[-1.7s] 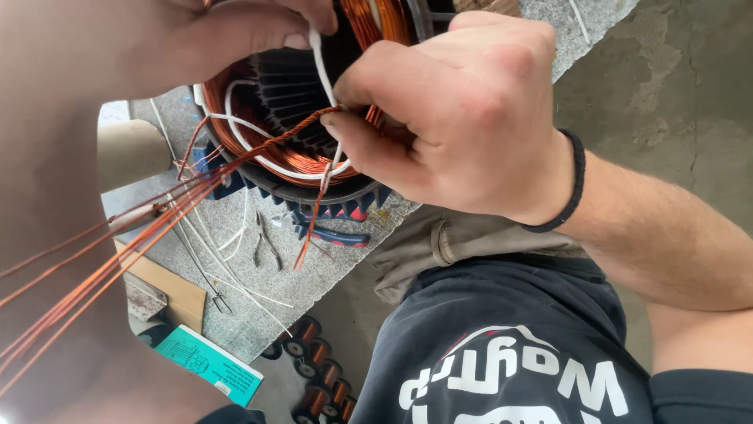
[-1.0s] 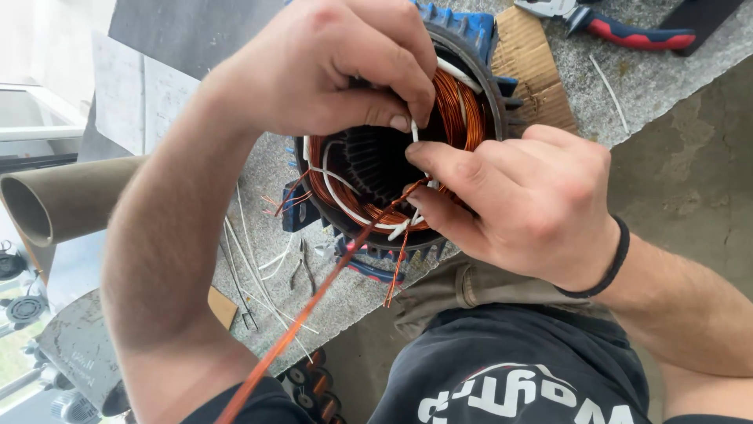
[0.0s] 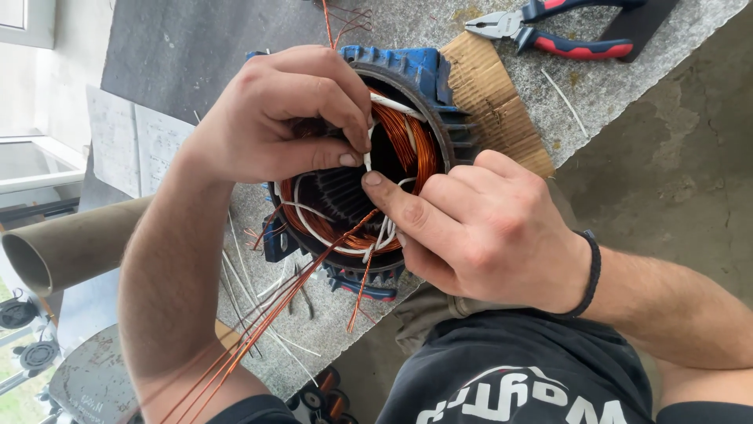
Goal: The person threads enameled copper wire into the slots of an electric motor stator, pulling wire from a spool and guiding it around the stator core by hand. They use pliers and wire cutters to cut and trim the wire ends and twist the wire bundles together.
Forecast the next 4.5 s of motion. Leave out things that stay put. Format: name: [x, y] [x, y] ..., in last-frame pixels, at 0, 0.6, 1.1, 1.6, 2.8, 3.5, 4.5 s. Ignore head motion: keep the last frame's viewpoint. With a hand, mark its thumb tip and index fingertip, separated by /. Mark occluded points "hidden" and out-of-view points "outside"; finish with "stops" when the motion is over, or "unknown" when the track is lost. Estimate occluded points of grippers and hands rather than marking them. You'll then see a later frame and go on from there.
blue motor stator with copper windings: [359, 168] [359, 168] [359, 168] [359, 168] [368, 163] [393, 181] [364, 223]
long twisted copper wire bundle: [280, 304] [280, 304] [280, 304] [280, 304] [280, 304] [294, 291] [416, 300]
left hand: [355, 159]/[349, 141] [363, 159]/[367, 142] [362, 156]/[361, 139] [361, 158]/[359, 144] [345, 143]/[351, 128] [402, 253]/[393, 211] [402, 247]/[399, 231]
right hand: [406, 222]/[370, 177] [409, 219]/[385, 186] [405, 223]/[384, 192] [402, 224]/[381, 195] [407, 232]/[393, 180] [420, 199]/[397, 177] [417, 220]/[399, 204]

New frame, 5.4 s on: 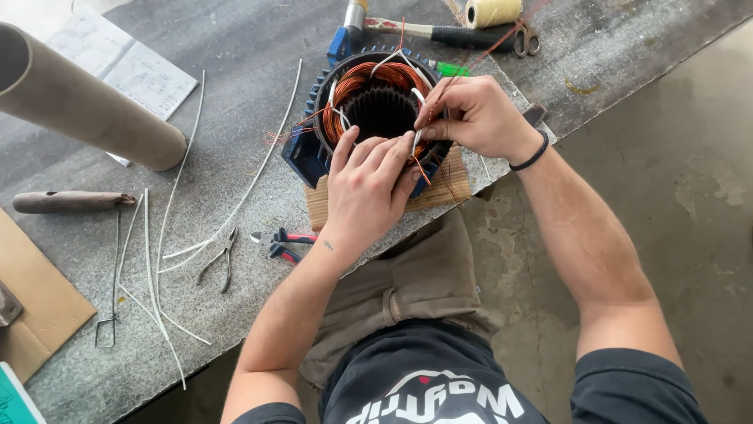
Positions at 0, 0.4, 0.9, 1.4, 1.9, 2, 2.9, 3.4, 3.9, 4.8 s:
blue motor stator with copper windings: [374, 115] [375, 113] [370, 109] [370, 112] [363, 114] [363, 115] [357, 113] [357, 112] [358, 112] [351, 114]
combination pliers with red and blue handles: hidden hidden [477, 105] [492, 88] [502, 90] [486, 79] [489, 78] [435, 60] [434, 67] [443, 65]
long twisted copper wire bundle: [471, 68] [490, 53] [498, 35] [498, 35] [503, 25] [508, 33] [491, 22] [476, 45] [477, 43] [469, 25]
left hand: [416, 170]/[410, 131] [418, 177]/[409, 127] [407, 172]/[402, 122] [385, 124]/[394, 104] [410, 119]/[414, 103] [408, 117]/[415, 100] [405, 116]/[413, 103] [399, 118]/[412, 109] [399, 119]/[410, 95] [392, 111]/[401, 75]
right hand: [422, 135]/[424, 123] [426, 135]/[426, 122] [472, 118]/[481, 93] [498, 106]/[505, 89] [499, 112]/[487, 89] [496, 90]/[481, 65] [497, 83]/[483, 52] [436, 42]/[421, 24] [442, 45]/[419, 34] [439, 69]/[429, 43]

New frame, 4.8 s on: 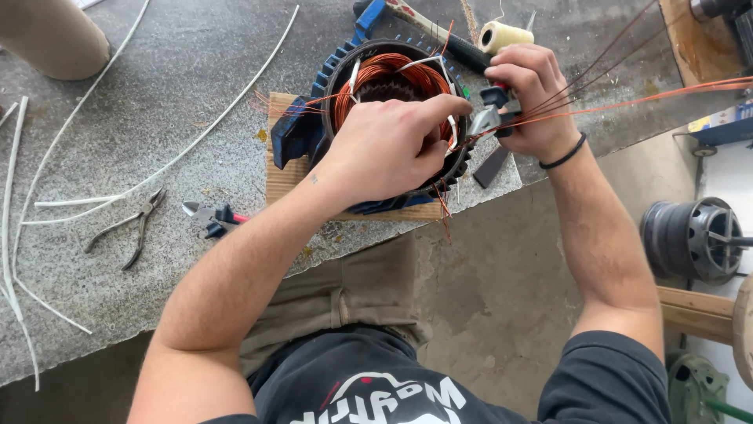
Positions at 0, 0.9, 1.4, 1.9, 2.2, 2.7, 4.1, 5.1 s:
blue motor stator with copper windings: [382, 124] [371, 150] stops
long twisted copper wire bundle: [576, 111] [519, 213] stops
left hand: [440, 147]/[464, 112] [327, 338]/[363, 299] [339, 397]/[355, 378] [283, 393]/[287, 390] [230, 350]/[251, 350] [245, 302]/[234, 314] [244, 343]/[285, 338] [240, 336]/[281, 331]
right hand: [480, 107]/[488, 80] [498, 214]/[509, 210] [478, 226]/[485, 224] [477, 192]/[481, 193] [481, 192]/[485, 194] [473, 184]/[481, 180] [468, 184]/[475, 176] [468, 184]/[475, 175]

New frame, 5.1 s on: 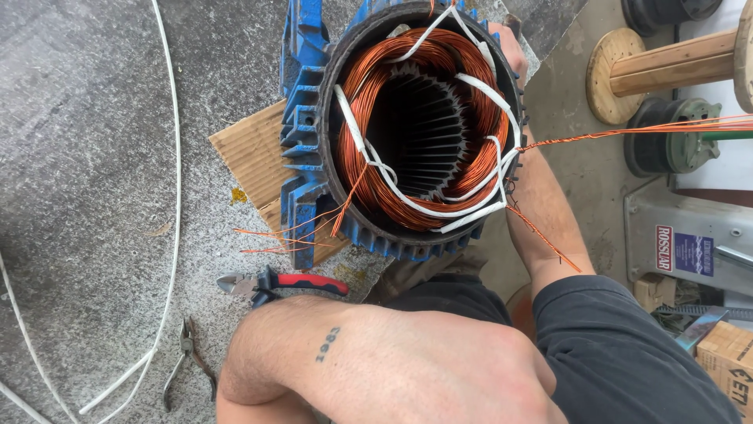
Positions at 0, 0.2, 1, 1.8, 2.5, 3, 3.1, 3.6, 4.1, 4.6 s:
blue motor stator with copper windings: [409, 130] [409, 130] [409, 130] [409, 130] [409, 130] [409, 130] [409, 130] [409, 130] [415, 95] [410, 79]
combination pliers with red and blue handles: hidden hidden hidden hidden hidden hidden hidden [480, 25] outside [571, 13]
long twisted copper wire bundle: [633, 131] [633, 131] [633, 131] [633, 131] [633, 131] [633, 131] [633, 131] [633, 131] outside outside
left hand: outside outside outside outside outside outside outside [566, 252]/[596, 202] [554, 134]/[559, 86] [548, 118]/[536, 90]
right hand: [466, 45]/[473, 30] [465, 44]/[472, 30] [467, 42]/[476, 29] [468, 42]/[478, 26] [466, 44]/[474, 31] [467, 43]/[476, 28] [467, 40]/[477, 26] [467, 27]/outside outside outside

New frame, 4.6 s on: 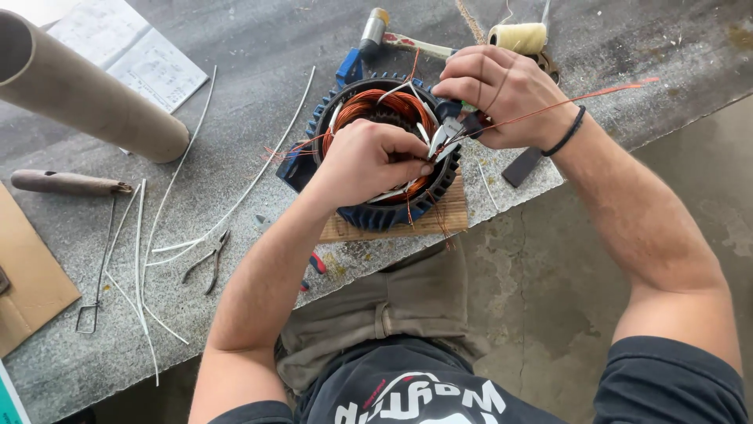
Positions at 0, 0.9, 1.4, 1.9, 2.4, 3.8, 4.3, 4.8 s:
blue motor stator with copper windings: [379, 151] [373, 148] [371, 148] [352, 146] [357, 151] [357, 145] [367, 147] [343, 145]
combination pliers with red and blue handles: [454, 126] [457, 131] [464, 178] [433, 197] [451, 159] [444, 137] [453, 187] [420, 203]
long twisted copper wire bundle: [529, 114] [511, 146] [481, 139] [424, 157] [459, 157] [480, 132] [460, 151] [404, 174]
left hand: [427, 171]/[425, 157] [426, 169]/[420, 146] [425, 173]/[412, 169] [410, 173]/[397, 167] [406, 172]/[393, 159] [407, 168]/[396, 153] [413, 176]/[405, 166] [385, 174]/[375, 162]
right hand: [469, 115]/[439, 90] [469, 125]/[460, 109] [471, 192]/[475, 179] [439, 221]/[450, 212] [468, 160]/[452, 134] [452, 121]/[448, 110] [471, 203]/[472, 191] [430, 226]/[437, 215]

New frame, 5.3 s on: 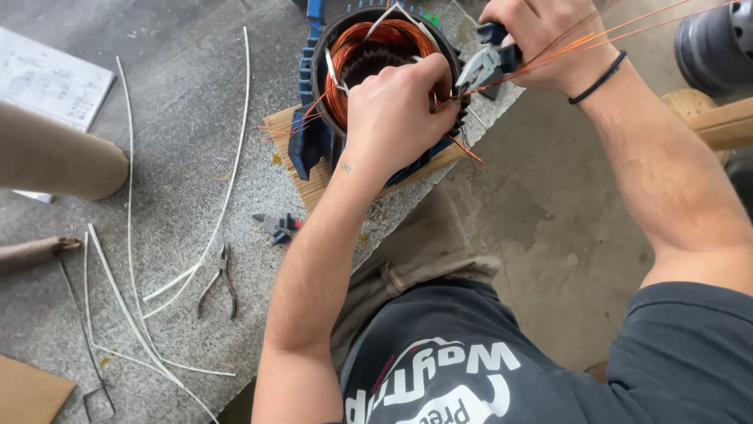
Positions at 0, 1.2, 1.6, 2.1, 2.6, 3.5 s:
blue motor stator with copper windings: [381, 85] [395, 87] [382, 99] [377, 117] [387, 85] [378, 87]
combination pliers with red and blue handles: [494, 54] [507, 84] [502, 128] [518, 109] [494, 52] [472, 55]
long twisted copper wire bundle: [553, 54] [580, 63] [536, 94] [498, 108] [553, 101] [544, 77]
left hand: [453, 100]/[435, 88] [464, 107]/[458, 94] [455, 118]/[446, 107] [448, 116]/[442, 104] [452, 112]/[440, 99] [447, 109]/[435, 97]
right hand: [503, 35]/[506, 26] [517, 67]/[519, 59] [508, 143]/[523, 135] [538, 119]/[536, 112] [506, 14]/[498, 13] [465, 7]/[450, 14]

